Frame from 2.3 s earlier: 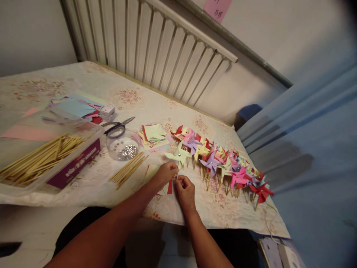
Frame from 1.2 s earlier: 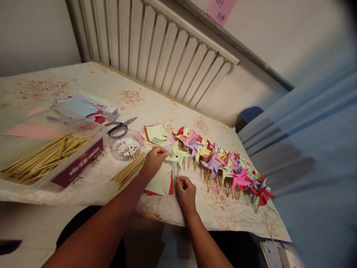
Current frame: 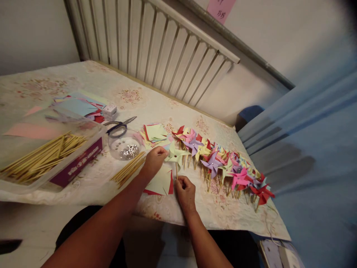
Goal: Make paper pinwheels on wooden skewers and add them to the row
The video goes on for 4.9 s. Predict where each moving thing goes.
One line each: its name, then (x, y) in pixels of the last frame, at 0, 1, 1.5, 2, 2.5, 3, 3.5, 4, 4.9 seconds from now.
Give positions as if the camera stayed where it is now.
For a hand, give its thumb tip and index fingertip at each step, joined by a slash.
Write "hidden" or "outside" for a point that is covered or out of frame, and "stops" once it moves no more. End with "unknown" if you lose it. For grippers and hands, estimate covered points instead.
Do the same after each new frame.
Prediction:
pale green paper pinwheel on a skewer: (176, 155) (180, 153) (198, 152) (201, 148) stops
left hand: (168, 153)/(167, 155) (170, 152)/(169, 152) (171, 153)/(168, 154) (172, 154)/(169, 155) (172, 156)/(170, 157) (172, 155)/(169, 157) (170, 155)/(168, 155) (166, 157)/(164, 157) (159, 157)/(158, 157)
right hand: (177, 181)/(175, 182) (180, 179)/(177, 180) (194, 175)/(191, 177) (196, 169)/(192, 169) (196, 168)/(192, 168) (196, 169)/(193, 169) (197, 170)/(193, 170) (198, 171)/(195, 172) (168, 178)/(163, 167)

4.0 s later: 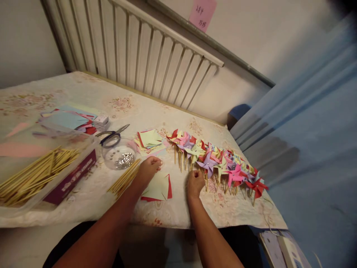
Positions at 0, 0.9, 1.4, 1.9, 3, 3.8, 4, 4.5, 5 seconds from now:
left hand: (162, 162)/(161, 163) (155, 163)/(155, 163) (162, 172)/(165, 167) unknown
right hand: (195, 172)/(192, 174) (166, 183)/(161, 173) (144, 201)/(145, 180) unknown

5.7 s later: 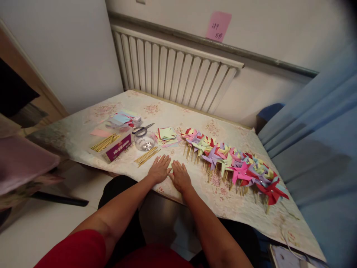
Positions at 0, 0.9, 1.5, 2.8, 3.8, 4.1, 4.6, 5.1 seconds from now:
left hand: (170, 168)/(171, 159) (167, 168)/(168, 160) (168, 169)/(167, 159) (167, 169)/(167, 159) (164, 170)/(167, 160) (163, 168)/(166, 160) (159, 169)/(165, 161) (154, 171)/(164, 161)
right hand: (169, 173)/(171, 163) (167, 181)/(168, 168) (170, 192)/(170, 179) (167, 176)/(168, 164) (163, 171)/(166, 162) stops

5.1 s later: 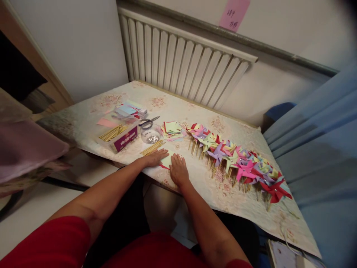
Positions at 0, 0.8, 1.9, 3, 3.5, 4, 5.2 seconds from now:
left hand: (159, 163)/(169, 155) (160, 160)/(169, 155) (167, 155)/(172, 150) (170, 162)/(172, 153) (171, 162)/(172, 153) stops

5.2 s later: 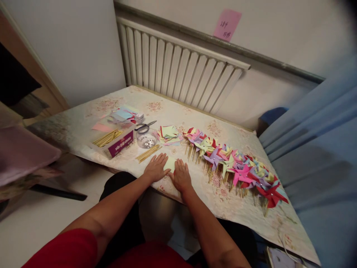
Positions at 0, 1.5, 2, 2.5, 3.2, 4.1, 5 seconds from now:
left hand: (170, 170)/(168, 157) (146, 172)/(148, 174) (148, 170)/(150, 172) (149, 170)/(151, 172) stops
right hand: (169, 172)/(175, 161) (179, 180)/(184, 173) (180, 180)/(184, 173) (180, 180)/(184, 173) (187, 175)/(185, 173) (177, 169)/(174, 168) (176, 165)/(174, 167)

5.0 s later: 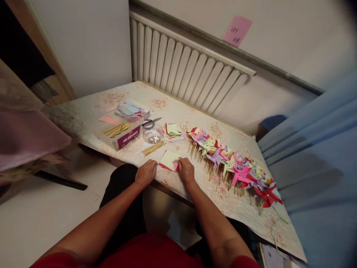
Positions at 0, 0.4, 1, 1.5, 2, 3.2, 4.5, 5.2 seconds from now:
pale green paper square with diagonal slits: (170, 159) (171, 158) (170, 158) (171, 155) (174, 152) (178, 169) (178, 171) (183, 177)
left hand: (156, 165)/(158, 166) (155, 166)/(158, 165) (163, 167)/(164, 165) (166, 161)/(166, 162) (166, 151)/(167, 154) (174, 161)/(171, 161) (180, 172)/(178, 168) (182, 176)/(181, 174)
right hand: (180, 161)/(178, 163) (182, 160)/(179, 161) (180, 161)/(178, 163) (180, 161)/(178, 163) (177, 164)/(182, 156) (185, 168)/(185, 167) (188, 175)/(186, 171) (187, 177)/(186, 174)

